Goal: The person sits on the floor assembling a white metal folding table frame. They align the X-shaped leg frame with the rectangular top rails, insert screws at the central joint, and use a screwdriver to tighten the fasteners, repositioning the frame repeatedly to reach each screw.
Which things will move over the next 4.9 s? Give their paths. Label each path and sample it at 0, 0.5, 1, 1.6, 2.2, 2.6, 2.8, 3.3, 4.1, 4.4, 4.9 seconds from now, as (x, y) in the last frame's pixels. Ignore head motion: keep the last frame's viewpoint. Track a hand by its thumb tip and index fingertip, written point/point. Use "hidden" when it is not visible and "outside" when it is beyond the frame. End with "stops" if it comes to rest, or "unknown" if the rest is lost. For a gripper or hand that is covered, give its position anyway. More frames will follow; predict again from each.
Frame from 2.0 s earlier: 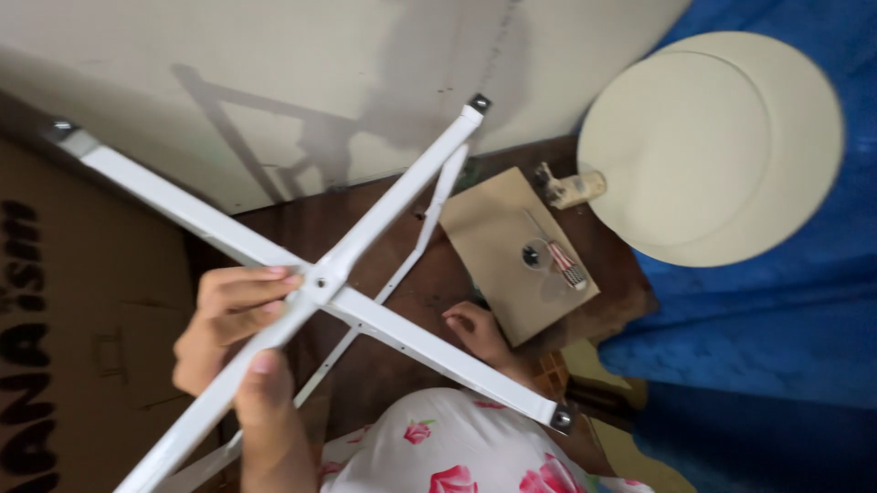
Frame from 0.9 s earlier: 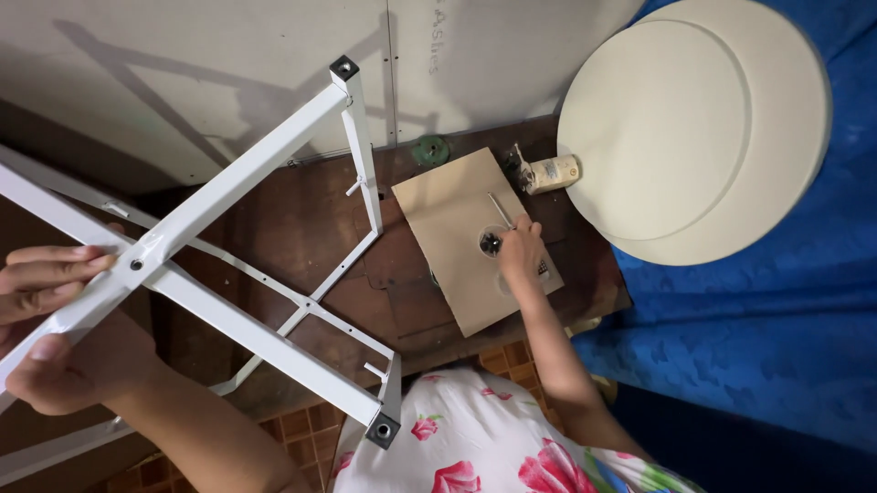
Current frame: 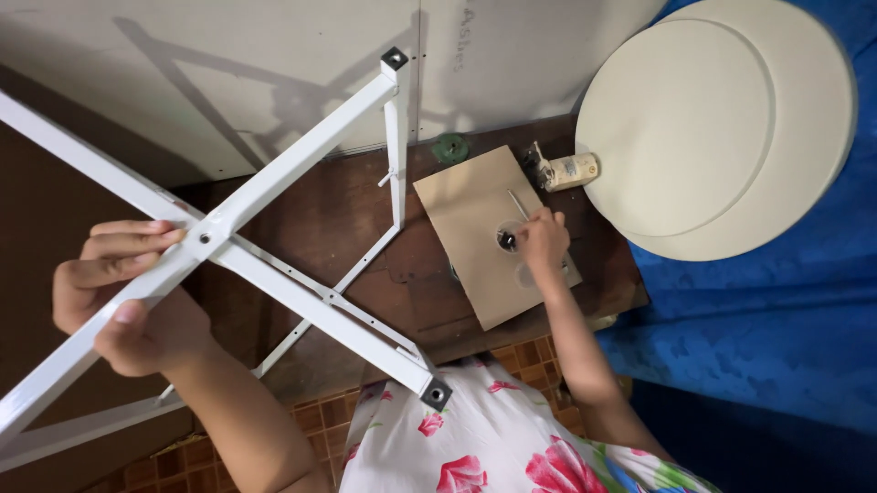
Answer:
white metal X-shaped table frame: (222, 251) (217, 267) (221, 271) (221, 271) (229, 270) (230, 262) (223, 258) (224, 263) (222, 267) (243, 262) (246, 262)
small metal screw: hidden (487, 229) hidden hidden hidden hidden hidden (300, 237) (222, 258) (243, 253) (245, 249)
left hand: (134, 302)/(143, 268) (143, 319)/(162, 275) (163, 321)/(190, 285) (167, 321)/(195, 285) (205, 293)/(201, 281) (190, 274)/(192, 275) (192, 273)/(190, 271) (201, 279)/(195, 276) (230, 300)/(196, 278) (244, 261)/(197, 277) (234, 243)/(194, 272)
right hand: (522, 234)/(519, 232) (495, 228)/(493, 215) (320, 241)/(304, 247) (319, 244)/(296, 251) (323, 241)/(302, 245) (309, 240)/(296, 238) (302, 243)/(289, 236) (307, 240)/(297, 227) (347, 212)/(295, 208) (339, 236)/(297, 199) (366, 234)/(319, 219)

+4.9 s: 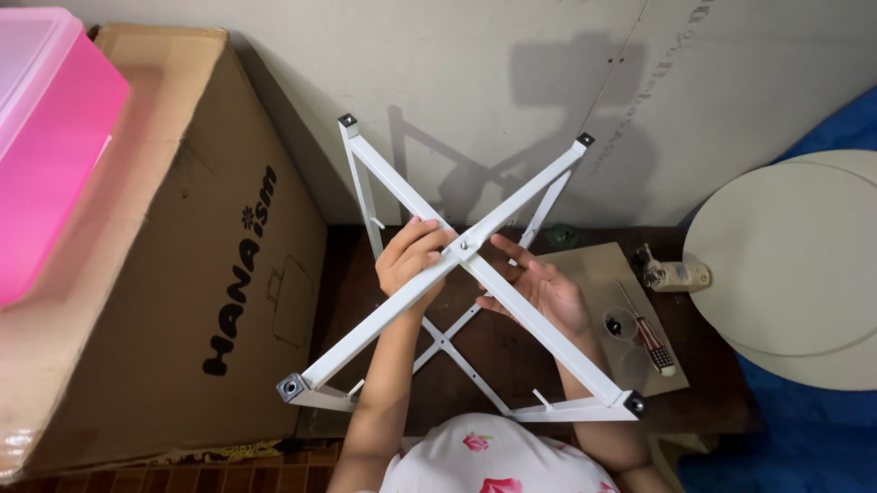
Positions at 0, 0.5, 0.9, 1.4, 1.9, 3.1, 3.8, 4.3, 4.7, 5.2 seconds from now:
small metal nut: hidden hidden hidden hidden hidden hidden hidden (638, 264) (527, 231) (473, 239)
left hand: (453, 241)/(429, 252) (440, 224)/(416, 245) (449, 237)/(425, 258) (450, 242)/(428, 260) (453, 237)/(427, 262) (461, 233)/(436, 257) (463, 230)/(439, 250) (464, 231)/(440, 253) (468, 237)/(446, 257) (469, 237)/(446, 254)
right hand: (538, 264)/(496, 245) (589, 332)/(570, 317) (626, 345)/(629, 336) (600, 323)/(602, 317) (602, 323)/(601, 321) (608, 323)/(606, 321) (610, 319)/(610, 320) (637, 267)/(638, 262) (545, 234)/(544, 215) (483, 242)/(472, 235)

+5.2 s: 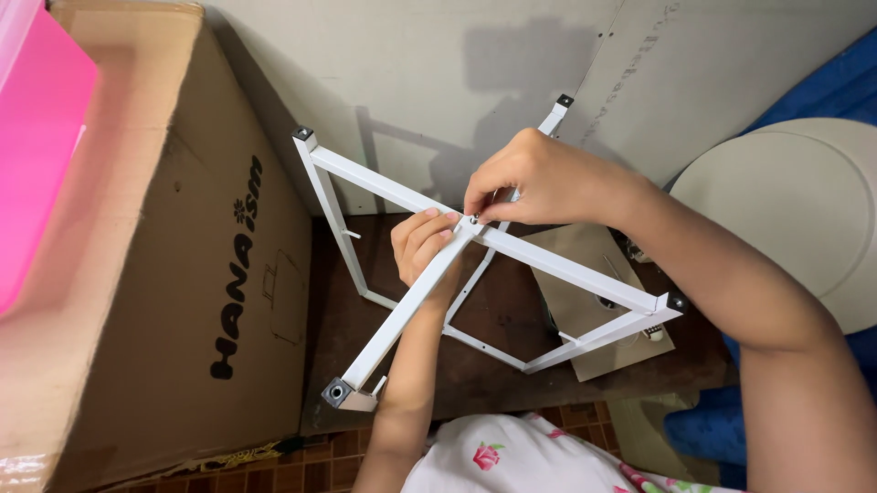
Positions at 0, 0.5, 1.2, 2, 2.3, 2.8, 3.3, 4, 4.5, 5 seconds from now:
left hand: (465, 218)/(445, 235) (470, 220)/(449, 235) (465, 222)/(447, 236) (465, 219)/(447, 235) (466, 220)/(447, 234) (463, 219)/(446, 235) (464, 220)/(446, 235) (527, 384)/(528, 331) (457, 263)/(474, 199) (462, 256)/(472, 219)
right hand: (483, 218)/(472, 211) (481, 227)/(481, 215) (504, 221)/(488, 213) (506, 222)/(485, 216) (505, 222)/(484, 215) (507, 221)/(488, 217) (507, 216)/(493, 206) (558, 283)/(550, 276) (561, 337)/(558, 325) (545, 353)/(539, 350)

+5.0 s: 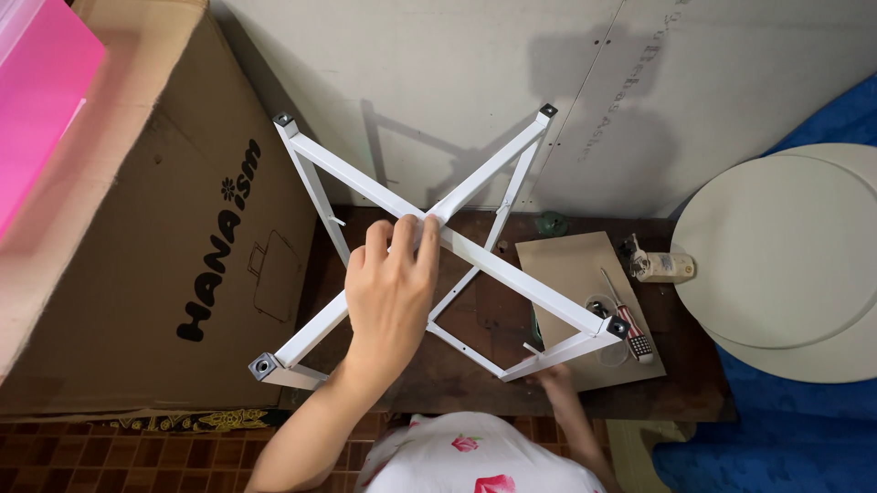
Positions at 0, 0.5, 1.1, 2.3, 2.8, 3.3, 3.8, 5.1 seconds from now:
white metal X-shaped table frame: (438, 237) (436, 239) (397, 254) (468, 287) (459, 236) (458, 246) (444, 245) (468, 241)
screwdriver with stars-and-stripes handle: (625, 316) (625, 316) (625, 316) (625, 316) (625, 316) (625, 316) (625, 316) (617, 354)
left hand: (416, 252)/(425, 216) (426, 236)/(423, 212) (368, 212)/(328, 184) (374, 305)/(377, 304) (423, 303)/(434, 308) (427, 300)/(435, 305) (419, 302)/(427, 308) (415, 309)/(439, 306)
right hand: (530, 364)/(526, 360) (507, 393)/(503, 378) (503, 352)/(503, 331) (591, 242)/(603, 194) (465, 193)/(472, 169) (416, 218)/(446, 177) (636, 281)/(633, 271) (671, 354)/(686, 341)

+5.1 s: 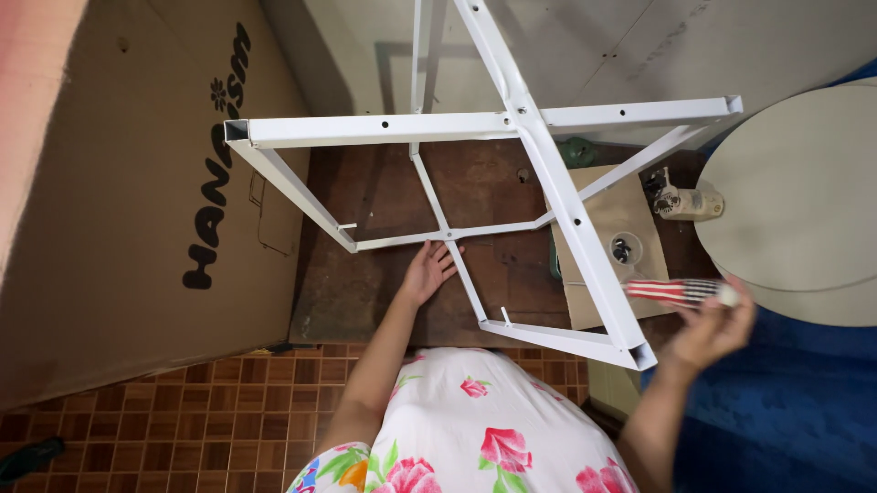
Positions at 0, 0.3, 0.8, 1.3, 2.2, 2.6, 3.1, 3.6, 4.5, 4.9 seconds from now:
white metal X-shaped table frame: (493, 164) (499, 165) (510, 174) stops
screwdriver with stars-and-stripes handle: (660, 292) (521, 238) (486, 231) (485, 230) (459, 211) (457, 210) stops
right hand: (713, 291)/(727, 278) (549, 250)/(561, 230) (508, 240)/(515, 219) (508, 238)/(514, 217) (453, 222)/(463, 201) (461, 217)/(455, 189) (458, 212)/(451, 184) (459, 210)/(451, 182) (463, 209)/(455, 187) (464, 210)/(458, 193)

